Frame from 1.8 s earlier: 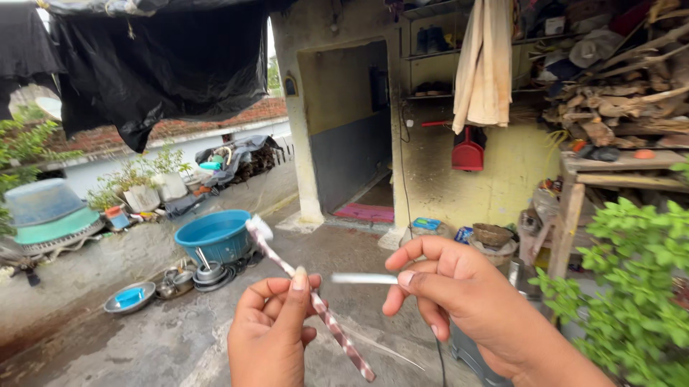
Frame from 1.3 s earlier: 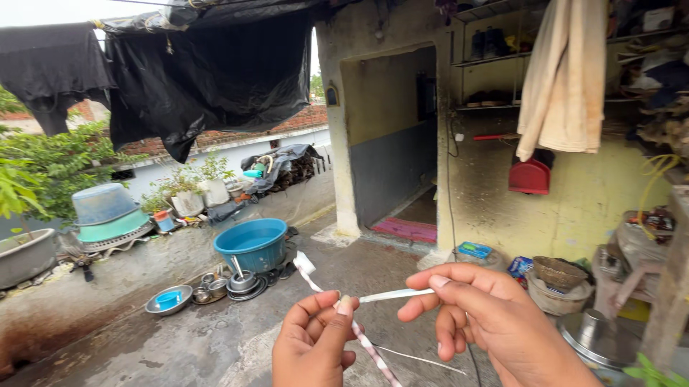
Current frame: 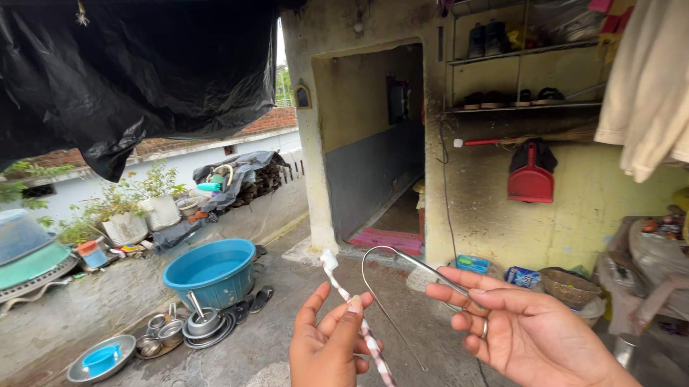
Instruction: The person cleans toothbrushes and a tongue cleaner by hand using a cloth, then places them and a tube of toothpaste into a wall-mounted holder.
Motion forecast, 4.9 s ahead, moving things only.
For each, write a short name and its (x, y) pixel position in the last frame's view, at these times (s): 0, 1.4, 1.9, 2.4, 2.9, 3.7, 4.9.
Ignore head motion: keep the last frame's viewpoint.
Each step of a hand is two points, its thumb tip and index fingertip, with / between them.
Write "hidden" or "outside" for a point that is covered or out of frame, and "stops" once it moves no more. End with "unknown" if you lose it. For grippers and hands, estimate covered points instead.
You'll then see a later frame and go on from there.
white and maroon patterned toothbrush: (357, 317) outside outside outside outside outside outside
steel U-shaped tongue cleaner: (393, 269) outside outside outside outside outside outside
left hand: (354, 300)/(324, 289) outside outside outside outside outside outside
right hand: (483, 294)/(448, 275) outside outside outside outside outside outside

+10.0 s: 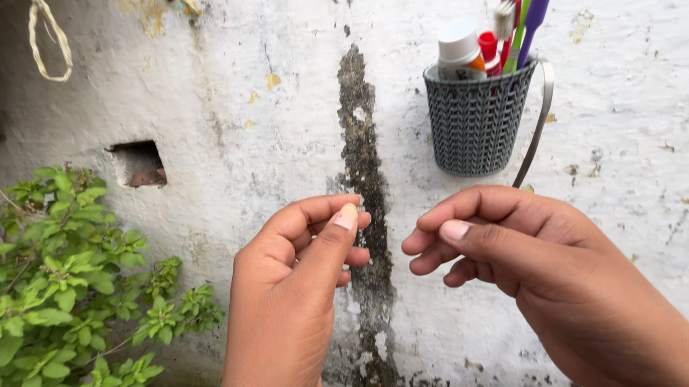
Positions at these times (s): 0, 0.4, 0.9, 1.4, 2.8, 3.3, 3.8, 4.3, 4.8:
green and purple toothbrush: (517, 43) (517, 43) (517, 43) hidden (588, 67) (608, 19) outside outside outside
steel U-shaped tongue cleaner: (541, 118) (541, 118) (541, 118) (541, 118) (541, 118) (541, 118) (541, 118) (541, 118) (606, 91)
left hand: (345, 214)/(356, 205) (388, 156)/(378, 154) outside (519, 9)/(509, 2) (576, 69)/(566, 42) (637, 10)/(595, 10) (602, 28)/outside (653, 61)/(611, 99) outside
right hand: (457, 223)/(436, 226) (499, 164)/(482, 163) outside outside outside outside outside outside outside

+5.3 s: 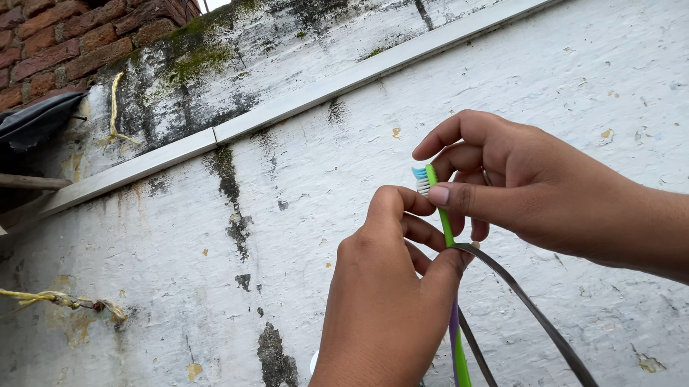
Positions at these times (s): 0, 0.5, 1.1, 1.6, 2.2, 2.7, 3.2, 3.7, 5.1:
green and purple toothbrush: (452, 274) (407, 274) (355, 299) hidden hidden hidden hidden hidden hidden
steel U-shaped tongue cleaner: (506, 301) (463, 299) (481, 353) hidden hidden hidden hidden hidden hidden
left hand: (460, 258)/(432, 230) (409, 243)/(370, 207) (380, 334)/(316, 286) unknown
right hand: (435, 195)/(427, 164) (423, 255)/(410, 226) unknown

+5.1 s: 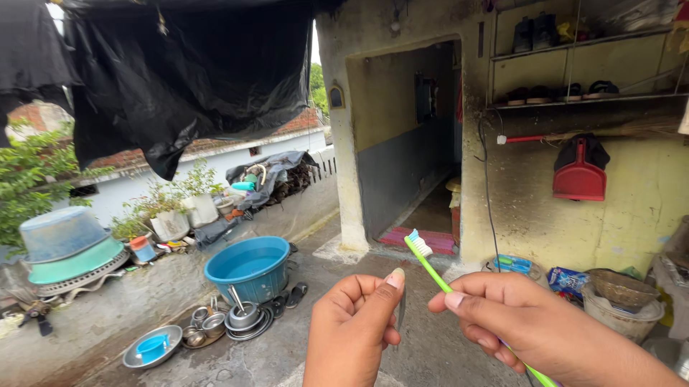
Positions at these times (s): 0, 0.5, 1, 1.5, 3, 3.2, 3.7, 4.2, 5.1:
green and purple toothbrush: (479, 317) (417, 331) outside outside outside hidden hidden hidden hidden
steel U-shaped tongue cleaner: (402, 306) (369, 378) outside outside hidden hidden hidden hidden hidden
left hand: (398, 276)/(395, 297) (373, 313)/(372, 320) outside outside outside outside (363, 331)/(360, 328) (364, 239)/(362, 234) (454, 171)/(454, 163)
right hand: (460, 303)/(444, 308) (408, 337)/(396, 313) outside outside outside outside (407, 334)/(398, 328) (430, 248)/(417, 240) (609, 202)/(581, 184)

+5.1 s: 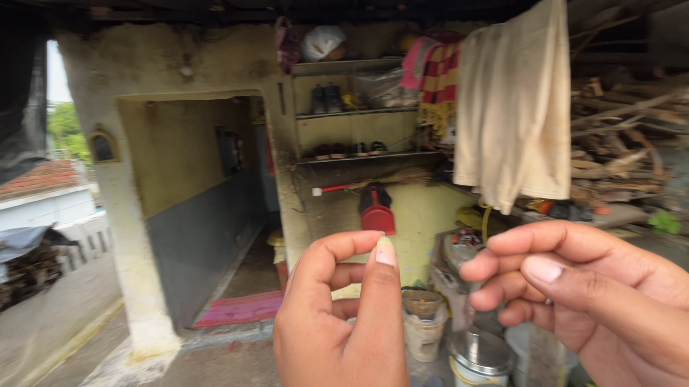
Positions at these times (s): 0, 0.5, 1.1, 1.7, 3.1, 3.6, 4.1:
left hand: (385, 247)/(374, 235) outside outside outside unknown
right hand: (549, 265)/(504, 246) outside unknown

